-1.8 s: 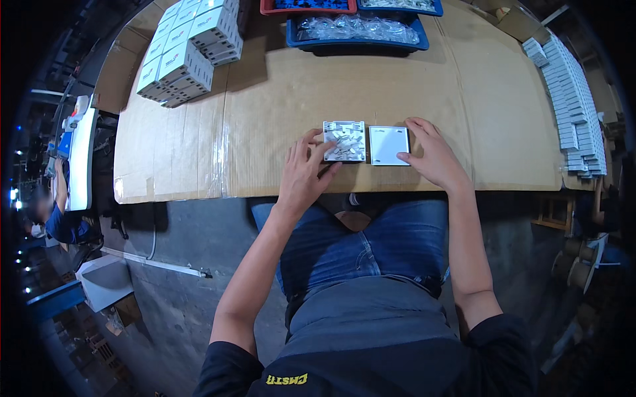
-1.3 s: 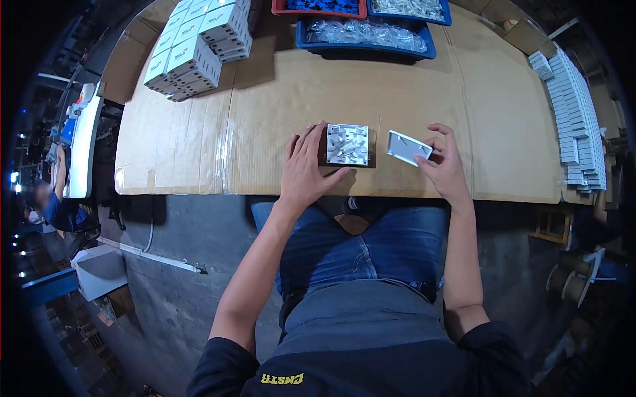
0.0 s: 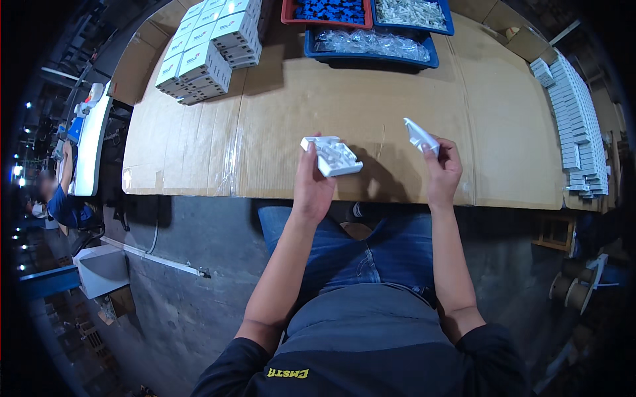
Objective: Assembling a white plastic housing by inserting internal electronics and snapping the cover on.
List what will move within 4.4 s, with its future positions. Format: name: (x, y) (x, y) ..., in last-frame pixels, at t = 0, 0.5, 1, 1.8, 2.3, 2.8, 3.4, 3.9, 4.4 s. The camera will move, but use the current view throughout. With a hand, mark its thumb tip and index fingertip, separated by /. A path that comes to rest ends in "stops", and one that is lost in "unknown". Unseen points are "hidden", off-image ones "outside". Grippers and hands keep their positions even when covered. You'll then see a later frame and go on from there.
white square cover with logo: (421, 137) (394, 158) stops
small blue connector: hidden hidden hidden hidden outside (408, 35) (355, 140) (315, 141) (311, 145)
left hand: (308, 145)/(322, 133) (333, 176)/(305, 139) (348, 173)/(312, 138) (351, 177)/(314, 144) (349, 176)/(313, 143) (344, 173)/(304, 138) (331, 176)/(297, 141) (333, 173)/(300, 139) unknown
right hand: (423, 148)/(430, 140) (395, 169)/(400, 161) (384, 45)/(385, 39) outside outside (421, 43)/(417, 29) (354, 148)/(354, 129) (320, 149)/(316, 135) (318, 150)/(311, 138)

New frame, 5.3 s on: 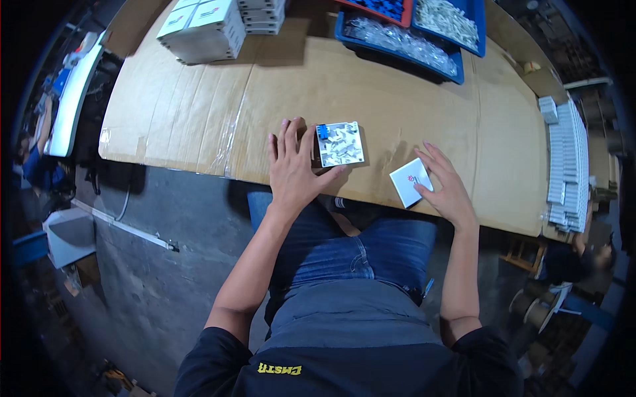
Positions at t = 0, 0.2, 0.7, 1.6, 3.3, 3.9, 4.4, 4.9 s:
white plastic housing base: (340, 144) (340, 144) (330, 145) (351, 165) (382, 184) (385, 187) (374, 188) (370, 190)
white square cover with logo: (411, 183) (411, 184) (424, 193) (438, 164) (430, 167) (393, 169) (376, 170) (362, 175)
small blue connector: (323, 132) (322, 132) (312, 132) (371, 161) (400, 200) (403, 201) (391, 200) (387, 200)
left hand: (341, 166)/(312, 128) (340, 167)/(313, 128) (328, 163)/(312, 131) (319, 150)/(354, 141) (357, 159)/(392, 160) (361, 162)/(396, 165) (352, 164)/(387, 168) unknown
right hand: (421, 187)/(419, 150) (418, 207)/(408, 168) (415, 229)/(417, 168) (465, 161)/(431, 141) (445, 151)/(410, 132) (404, 169)/(380, 153) (380, 170)/(365, 165) (361, 174)/(355, 174)

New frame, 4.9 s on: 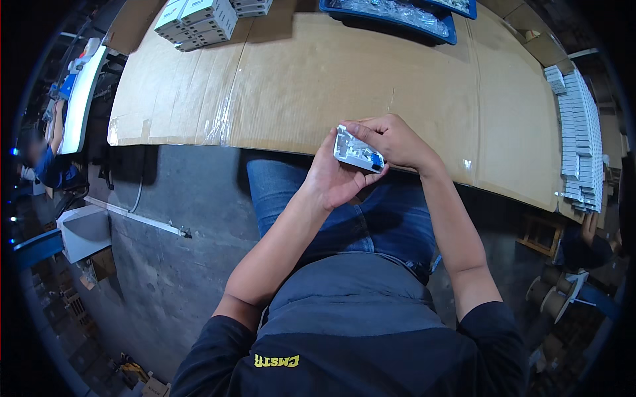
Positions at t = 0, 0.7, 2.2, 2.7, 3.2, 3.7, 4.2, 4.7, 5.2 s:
white plastic housing base: (362, 149) (358, 153) (365, 149) (366, 148) (364, 149) (357, 154) (365, 144) (379, 150) (375, 148)
white square cover with logo: (348, 130) hidden hidden hidden (360, 129) (364, 141) (375, 144) (381, 164) (374, 161)
right hand: (348, 130)/(346, 135) (344, 126)/(350, 142) (357, 126)/(351, 131) (363, 125)/(352, 131) (363, 132)/(352, 126) (366, 162)/(359, 123) (361, 185)/(370, 115) (391, 170)/(392, 133) (394, 156)/(386, 125)

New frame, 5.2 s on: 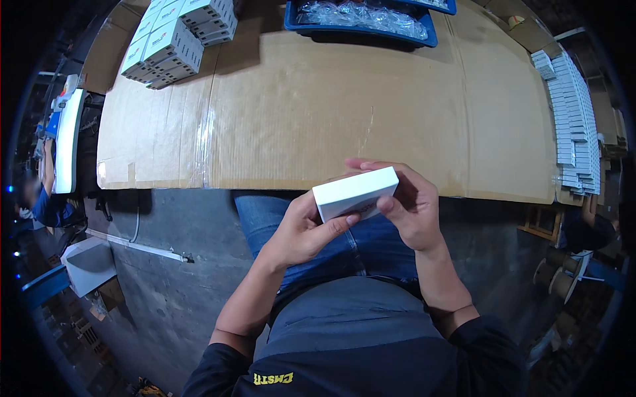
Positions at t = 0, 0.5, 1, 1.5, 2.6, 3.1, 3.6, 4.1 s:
white plastic housing base: (356, 189) (344, 176) (347, 184) (330, 165) (343, 191) (342, 204) stops
white square cover with logo: (356, 203) (344, 189) (348, 197) (329, 183) (339, 203) (341, 217) stops
left hand: (353, 221)/(353, 184) (348, 198)/(332, 153) (340, 209)/(332, 172) (302, 185)/(307, 153) (318, 210)/(320, 169) (334, 236)/(338, 189) (333, 233)/(337, 192) unknown
right hand: (374, 202)/(366, 164) (361, 196)/(365, 155) (358, 211)/(359, 176) (352, 191)/(361, 150) (338, 219)/(349, 178) (346, 228)/(350, 190) (345, 234)/(348, 191) (345, 227)/(351, 194)

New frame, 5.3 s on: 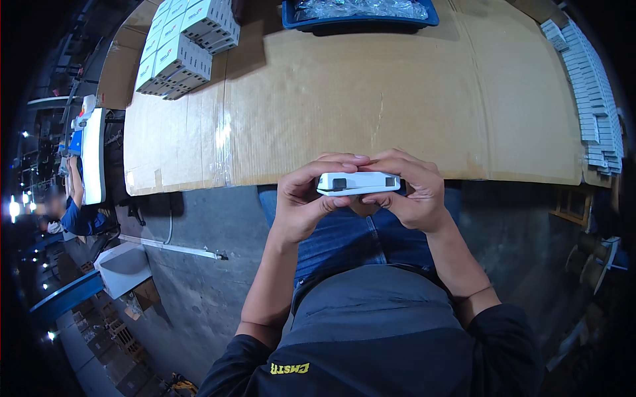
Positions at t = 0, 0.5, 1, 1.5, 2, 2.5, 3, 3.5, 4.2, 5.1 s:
white plastic housing base: (359, 182) (343, 168) (315, 227) (325, 203) (339, 260) (338, 305) (381, 346) (514, 245) (576, 129) (560, 47)
white square cover with logo: (359, 192) (343, 184) (312, 257) (325, 213) (361, 262) (334, 297) (390, 355) (524, 235) (573, 125) (560, 48)
left hand: (349, 208)/(350, 170) (345, 187)/(338, 157) (359, 186)/(352, 159) (339, 160)/(337, 146) (342, 177)/(362, 173) (355, 186)/(352, 165) (378, 192)/(368, 170) (409, 219)/(399, 169) (409, 162)/(416, 142) (406, 163)/(399, 138)
right hand: (362, 202)/(365, 171) (370, 184)/(375, 139) (371, 178)/(374, 155) (367, 162)/(367, 148) (387, 156)/(381, 129) (382, 177)/(379, 162) (362, 213)/(400, 136) (531, 178)/(466, 117) (500, 144)/(517, 114) (553, 41)/(568, 57)

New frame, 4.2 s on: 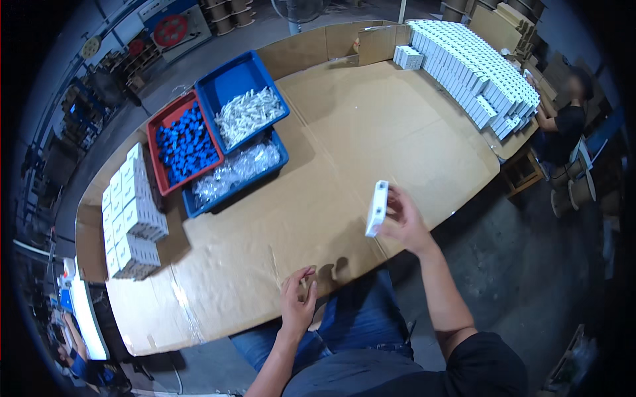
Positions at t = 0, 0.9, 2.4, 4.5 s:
white plastic housing base: (378, 208) (417, 64) (425, 60) (411, 56)
white square cover with logo: (372, 208) (418, 66) (425, 61) (413, 57)
left hand: (312, 284)/(309, 268) (314, 284)/(301, 268) (314, 281)/(303, 269) (297, 271)/(293, 264)
right hand: (375, 229)/(385, 187) (410, 64)/(431, 65) (409, 61)/(441, 70) (330, 252)/(327, 245)

